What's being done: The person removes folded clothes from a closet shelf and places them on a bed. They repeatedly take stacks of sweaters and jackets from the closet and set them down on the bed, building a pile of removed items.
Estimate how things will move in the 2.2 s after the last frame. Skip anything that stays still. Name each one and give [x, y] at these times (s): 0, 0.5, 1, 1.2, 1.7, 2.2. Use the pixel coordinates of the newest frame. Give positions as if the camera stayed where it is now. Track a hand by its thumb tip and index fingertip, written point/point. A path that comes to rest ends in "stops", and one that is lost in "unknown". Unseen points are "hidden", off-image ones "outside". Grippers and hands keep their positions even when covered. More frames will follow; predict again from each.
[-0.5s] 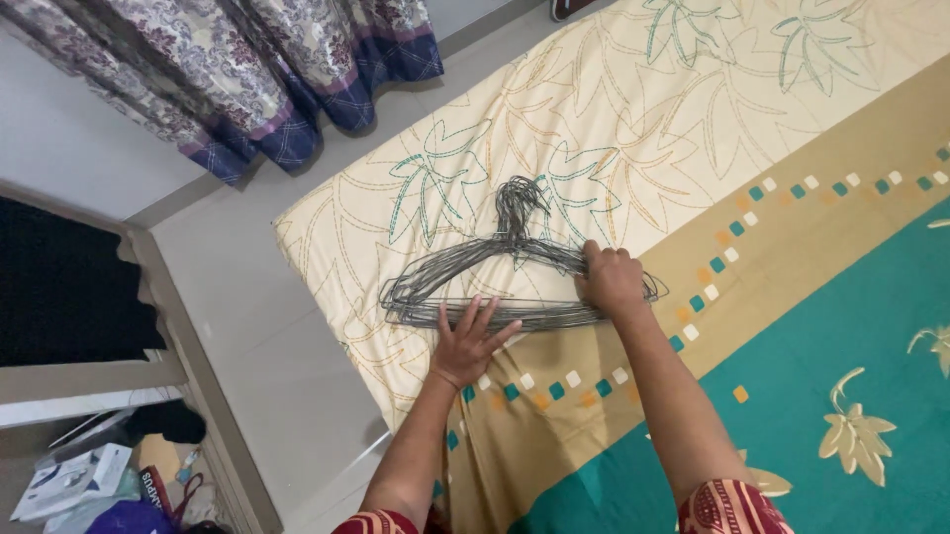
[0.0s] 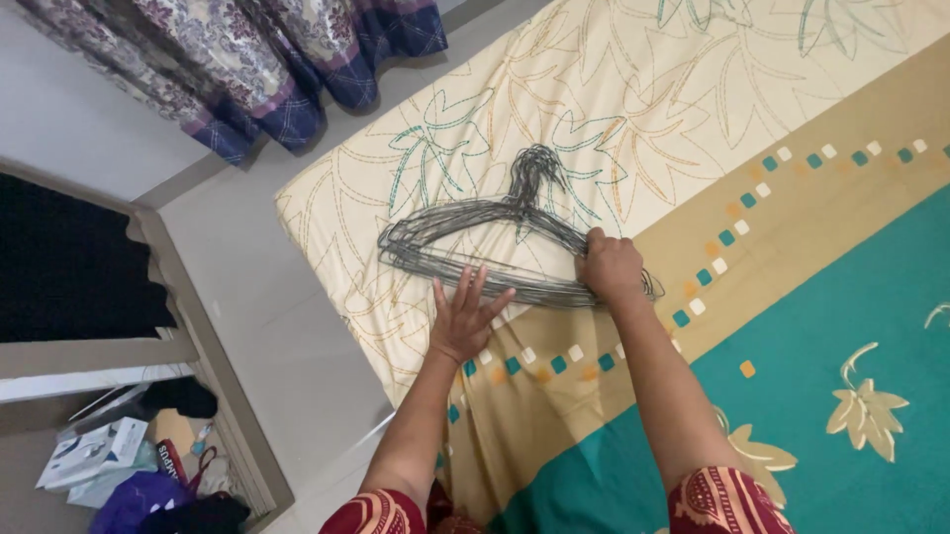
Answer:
bundle of black wire hangers: [517, 243] [519, 243] [524, 241] [528, 224] [530, 233] [530, 233]
right hand: [578, 256]/[594, 242] [580, 274]/[598, 263] [582, 277]/[599, 269] [577, 276]/[604, 263] [605, 391]/[651, 364] [631, 524]/[687, 486]

